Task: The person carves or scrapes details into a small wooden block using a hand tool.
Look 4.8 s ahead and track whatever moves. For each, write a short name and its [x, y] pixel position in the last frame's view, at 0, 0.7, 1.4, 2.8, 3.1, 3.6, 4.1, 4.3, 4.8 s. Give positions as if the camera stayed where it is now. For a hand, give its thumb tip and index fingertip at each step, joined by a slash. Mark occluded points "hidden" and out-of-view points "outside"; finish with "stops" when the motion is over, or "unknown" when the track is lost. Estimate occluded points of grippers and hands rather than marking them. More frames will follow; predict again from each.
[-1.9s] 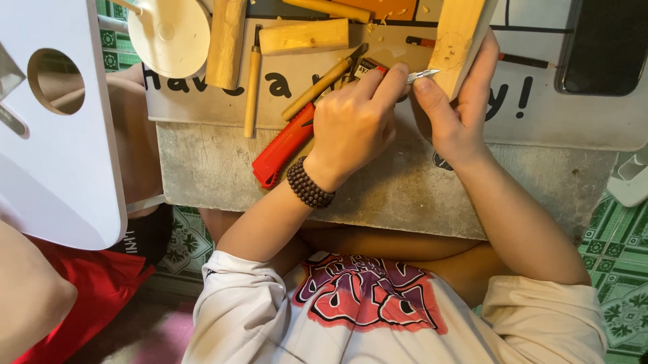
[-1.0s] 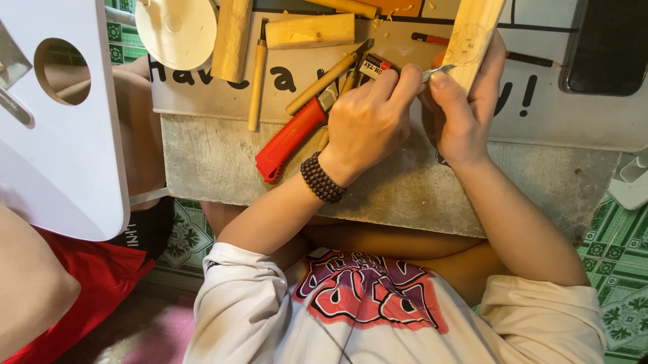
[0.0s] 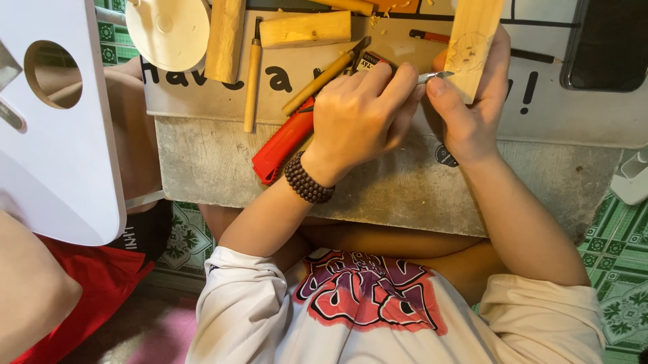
wooden block with pencil sketch: [474, 40] [471, 36] [458, 34] [472, 33] [475, 31] [473, 33] [467, 34] stops
silver craft knife: [422, 79] [410, 67] [419, 74] [422, 76] [425, 75] [424, 78] [420, 77] stops
left hand: [411, 82]/[405, 73] [404, 68]/[397, 64] [410, 77]/[405, 73] [401, 84]/[406, 73] [404, 83]/[408, 74] [407, 89]/[409, 82] [391, 90]/[404, 77] [394, 88]/[402, 80] [404, 84]/[400, 82]
right hand: [437, 82]/[475, 21] [445, 74]/[471, 15] [434, 77]/[464, 13] [436, 69]/[480, 10] [439, 69]/[484, 10] [435, 71]/[482, 11] [431, 72]/[476, 10] stops

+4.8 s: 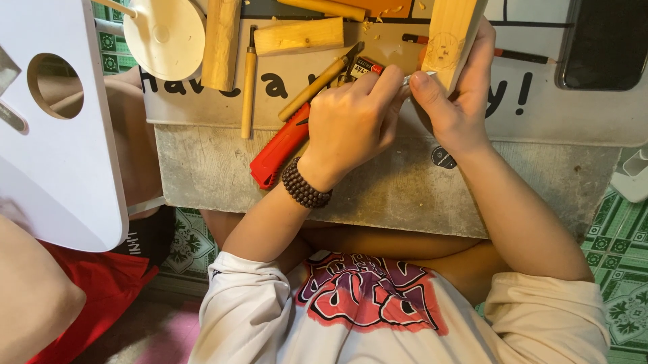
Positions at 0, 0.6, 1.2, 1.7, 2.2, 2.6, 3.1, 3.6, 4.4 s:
left hand: [393, 86]/[388, 85] [379, 86]/[388, 77] [390, 79]/[393, 77] [390, 84]/[393, 81] [388, 79]/[395, 67] [384, 81]/[396, 75] [376, 95]/[395, 81] [381, 92]/[398, 76] [392, 91]/[403, 72]
right hand: [419, 77]/[460, 13] [417, 67]/[453, 13] [420, 70]/[458, 20] [423, 64]/[460, 14] [416, 75]/[453, 17] [421, 71]/[449, 21] [422, 73]/[450, 26] [421, 78]/[453, 21] [417, 84]/[451, 18]

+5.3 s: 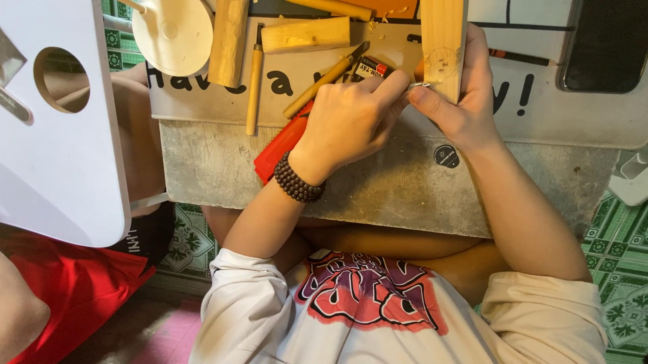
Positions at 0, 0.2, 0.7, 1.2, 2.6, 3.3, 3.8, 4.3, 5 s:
wooden block with pencil sketch: [443, 42] [443, 42] [443, 43] [437, 44] [422, 54] [420, 51] [431, 38] [446, 35] [453, 35]
silver craft knife: [411, 87] [411, 85] [411, 84] [407, 84] [404, 96] [404, 94] [387, 61] [402, 73] [412, 79]
left hand: [391, 102]/[396, 85] [396, 96]/[400, 77] [382, 103]/[395, 78] [401, 89]/[390, 86] [373, 111]/[389, 91] [385, 105]/[389, 89] [392, 62]/[374, 71] [401, 74]/[383, 82] [404, 84]/[396, 80]
right hand: [413, 91]/[446, 27] [412, 91]/[446, 21] [412, 92]/[448, 19] [412, 91]/[445, 22] [400, 104]/[423, 35] [396, 113]/[420, 38] [427, 75]/[435, 18] [420, 92]/[454, 11] [429, 94]/[462, 9]

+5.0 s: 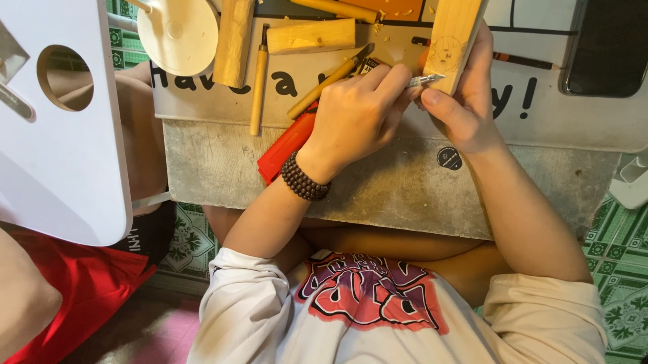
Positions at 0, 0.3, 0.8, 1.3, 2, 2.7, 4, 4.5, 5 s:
left hand: [407, 87]/[398, 82] [406, 86]/[397, 82] [405, 87]/[396, 88] [391, 92]/[393, 85] [392, 88]/[397, 78] [391, 101]/[405, 82] [384, 104]/[390, 94] [385, 99]/[388, 86] [391, 96]/[398, 80]
right hand: [430, 97]/[463, 14] [426, 95]/[460, 14] [426, 91]/[460, 18] [423, 88]/[462, 16] [428, 83]/[459, 21] [430, 87]/[463, 22] [423, 94]/[457, 26] [422, 89]/[457, 26] [427, 89]/[455, 24]

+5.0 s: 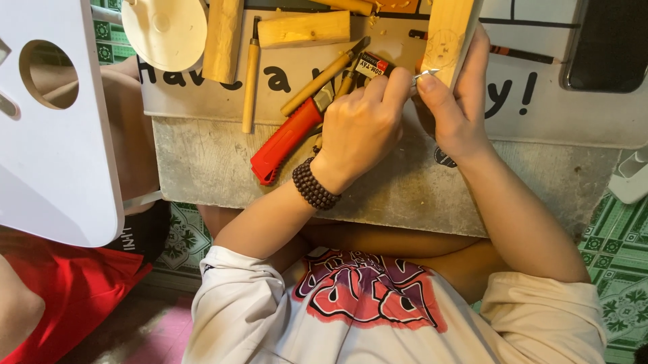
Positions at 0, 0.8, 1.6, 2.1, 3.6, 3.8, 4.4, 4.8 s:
silver craft knife: [415, 78] [418, 81] [420, 81] [421, 81] [425, 73] stops
left hand: [390, 90]/[397, 74] [409, 90]/[401, 83] [387, 109]/[412, 61] [385, 109]/[413, 63] [401, 81]/[414, 56] [401, 82]/[417, 56] [393, 86]/[419, 59] [405, 87]/[417, 70]

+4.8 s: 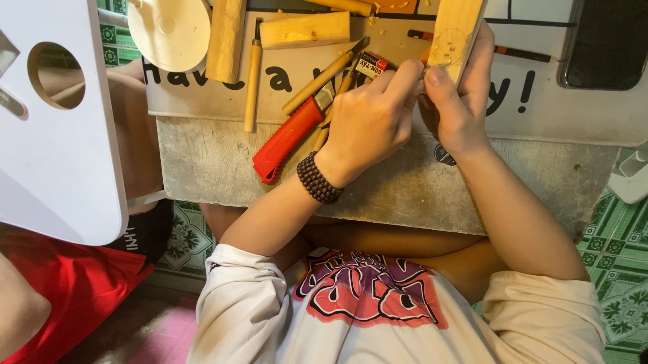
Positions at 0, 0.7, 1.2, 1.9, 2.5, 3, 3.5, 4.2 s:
wooden block with pencil sketch: [457, 32] [472, 36] [465, 32] [468, 36] [470, 38] [459, 42] stops
left hand: [403, 87]/[415, 70] [392, 57]/[406, 13] [391, 63]/[408, 19] [406, 81]/[403, 68] [400, 85]/[410, 62] [383, 90]/[402, 73] [391, 86]/[405, 67] [396, 86]/[409, 64]
right hand: [432, 75]/[463, 11] [482, 52]/[458, 3] [434, 72]/[457, 8] [424, 86]/[453, 14] [425, 76]/[464, 20] [416, 78]/[460, 23] [423, 73]/[457, 31] [425, 76]/[449, 35]

